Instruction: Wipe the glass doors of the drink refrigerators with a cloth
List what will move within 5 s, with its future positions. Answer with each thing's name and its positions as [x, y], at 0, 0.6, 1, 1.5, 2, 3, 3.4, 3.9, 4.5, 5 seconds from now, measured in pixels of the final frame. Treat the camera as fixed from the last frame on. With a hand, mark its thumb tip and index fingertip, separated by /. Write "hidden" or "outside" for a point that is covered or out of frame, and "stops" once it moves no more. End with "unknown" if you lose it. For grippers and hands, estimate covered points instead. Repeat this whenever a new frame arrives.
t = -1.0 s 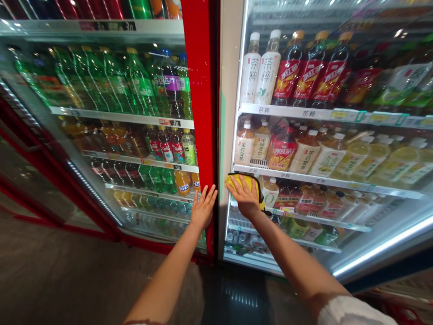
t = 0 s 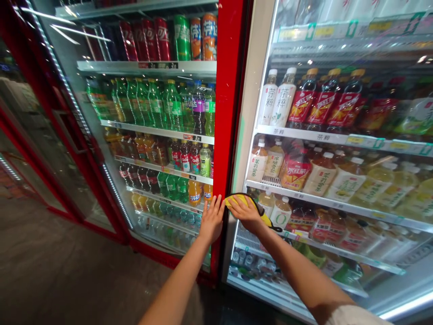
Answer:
yellow cloth with black trim: [245, 205] [249, 183] [244, 215] [244, 195] [236, 169] [250, 188] [282, 209] [304, 212] [313, 219] [340, 227]
left hand: [218, 217]/[225, 199] [223, 213]/[228, 193] [220, 228]/[226, 210] [243, 202]/[238, 186] [246, 181]/[243, 169] [260, 196]/[259, 185] [282, 214]/[292, 210] [303, 217]/[313, 214] [313, 222]/[321, 220] [338, 231]/[353, 233]
right hand: [236, 210]/[226, 206] [242, 191]/[231, 184] [240, 221]/[229, 216] [252, 197]/[248, 187] [300, 208]/[295, 202] [326, 220]/[319, 215] [350, 228]/[339, 224] [368, 232]/[355, 227] [393, 242]/[376, 237] [415, 251]/[396, 246]

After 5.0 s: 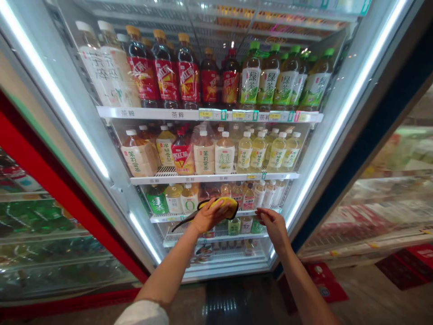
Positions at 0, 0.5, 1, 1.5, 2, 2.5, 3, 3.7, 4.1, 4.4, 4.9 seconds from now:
yellow cloth with black trim: [221, 208] [241, 198] [257, 187] [274, 185] [298, 173] [310, 173] [305, 196] [320, 167] [310, 159] [309, 156] [298, 160]
left hand: [220, 212]/[230, 210] [240, 206]/[249, 202] [258, 198]/[266, 192] [271, 196]/[284, 192] [295, 185]/[309, 178] [306, 184]/[321, 179] [306, 202]/[313, 203] [321, 173]/[333, 169] [308, 168]/[323, 160] [306, 166]/[319, 159] [296, 169]/[308, 161]
right hand: [259, 211]/[256, 209] [277, 209]/[273, 205] [292, 209]/[286, 204] [303, 207]/[299, 201] [317, 205]/[312, 201] [330, 205]/[326, 201] [339, 203]/[334, 200] [358, 179]/[349, 176] [354, 180]/[346, 177] [353, 177]/[347, 174] [345, 175]/[339, 171]

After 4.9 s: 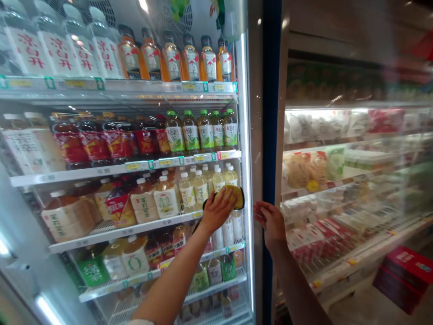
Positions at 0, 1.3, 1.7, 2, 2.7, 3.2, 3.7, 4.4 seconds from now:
yellow cloth with black trim: [227, 198] [178, 222] [139, 211] [154, 219] [90, 241] [65, 252] [26, 262] outside
left hand: [228, 207]/[234, 198] [183, 227]/[183, 215] [151, 219]/[144, 206] [155, 231]/[159, 218] [111, 244]/[100, 231] [83, 254]/[70, 241] [48, 262]/[33, 249] outside
right hand: [259, 207]/[259, 204] [220, 220]/[214, 212] [198, 231]/[187, 218] [183, 237]/[172, 223] [159, 248]/[147, 234] [139, 258]/[127, 243] [108, 268]/[95, 254] [60, 280]/[45, 266]

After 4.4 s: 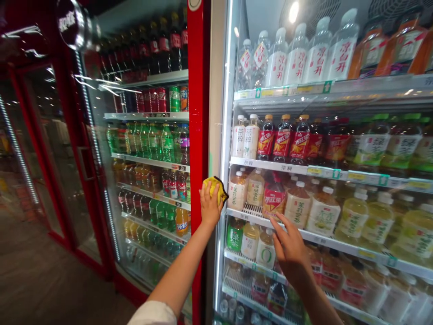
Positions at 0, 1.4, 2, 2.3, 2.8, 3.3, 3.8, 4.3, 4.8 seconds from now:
yellow cloth with black trim: [214, 190] [231, 189] [241, 186] [257, 167] [268, 157] [284, 152] [298, 153] [302, 189] [348, 208]
left hand: [220, 199]/[219, 186] [235, 196]/[240, 184] [244, 196]/[251, 185] [262, 180]/[267, 165] [273, 172]/[276, 155] [291, 168]/[295, 150] [306, 169]/[309, 152] [307, 199]/[318, 186] [350, 227]/[371, 213]
right hand: [275, 234]/[268, 218] [284, 231]/[279, 215] [299, 213]/[291, 194] [300, 198]/[296, 179] [298, 199]/[294, 183] [334, 200]/[320, 190] [376, 206]/[359, 197] [411, 223]/[387, 214] [424, 231]/[400, 220]

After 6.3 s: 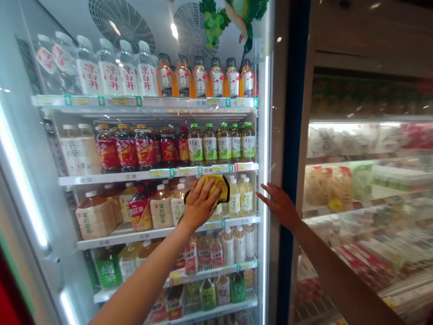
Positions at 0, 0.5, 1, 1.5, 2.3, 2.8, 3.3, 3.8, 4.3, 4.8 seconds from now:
yellow cloth with black trim: [211, 190] [236, 194] [254, 201] [268, 200] [256, 153] [235, 147] [205, 152] [174, 145] [161, 151] [155, 164]
left hand: [216, 202]/[222, 189] [237, 203]/[246, 192] [255, 207]/[267, 200] [271, 202]/[280, 199] [262, 169]/[270, 154] [243, 164]/[247, 147] [214, 169]/[214, 149] [186, 159]/[181, 141] [169, 169]/[167, 151] [161, 181]/[160, 161]
right hand: [269, 200]/[256, 193] [277, 202]/[266, 193] [283, 209]/[273, 199] [302, 194]/[292, 177] [301, 172]/[293, 161] [287, 169]/[279, 159] [262, 172]/[253, 159] [236, 179]/[225, 166] [229, 184]/[222, 173] [199, 179]/[183, 168]

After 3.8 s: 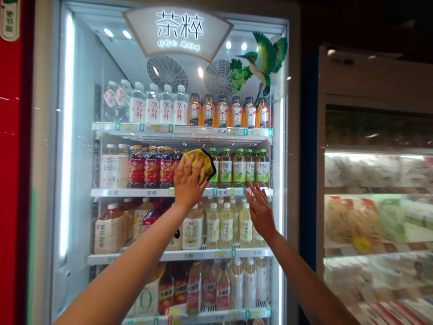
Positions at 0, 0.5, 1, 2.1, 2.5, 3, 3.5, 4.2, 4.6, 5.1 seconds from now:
yellow cloth with black trim: [198, 167] [186, 172] [179, 183] [140, 188] [97, 200] [50, 204] [45, 200] [60, 204] [82, 167] [84, 168]
left hand: [206, 180]/[204, 164] [191, 188]/[191, 172] [181, 199]/[184, 180] [144, 203]/[145, 185] [105, 208]/[103, 191] [62, 208]/[59, 193] [54, 211]/[51, 195] [66, 209]/[67, 191] [89, 178]/[84, 161] [96, 179]/[89, 163]
right hand: [253, 204]/[243, 190] [245, 208]/[239, 196] [217, 201]/[204, 189] [175, 209]/[159, 199] [162, 212]/[148, 202] [135, 222]/[115, 212] [119, 222]/[98, 212] [105, 197]/[87, 195] [121, 194]/[105, 190] [149, 202]/[132, 200]

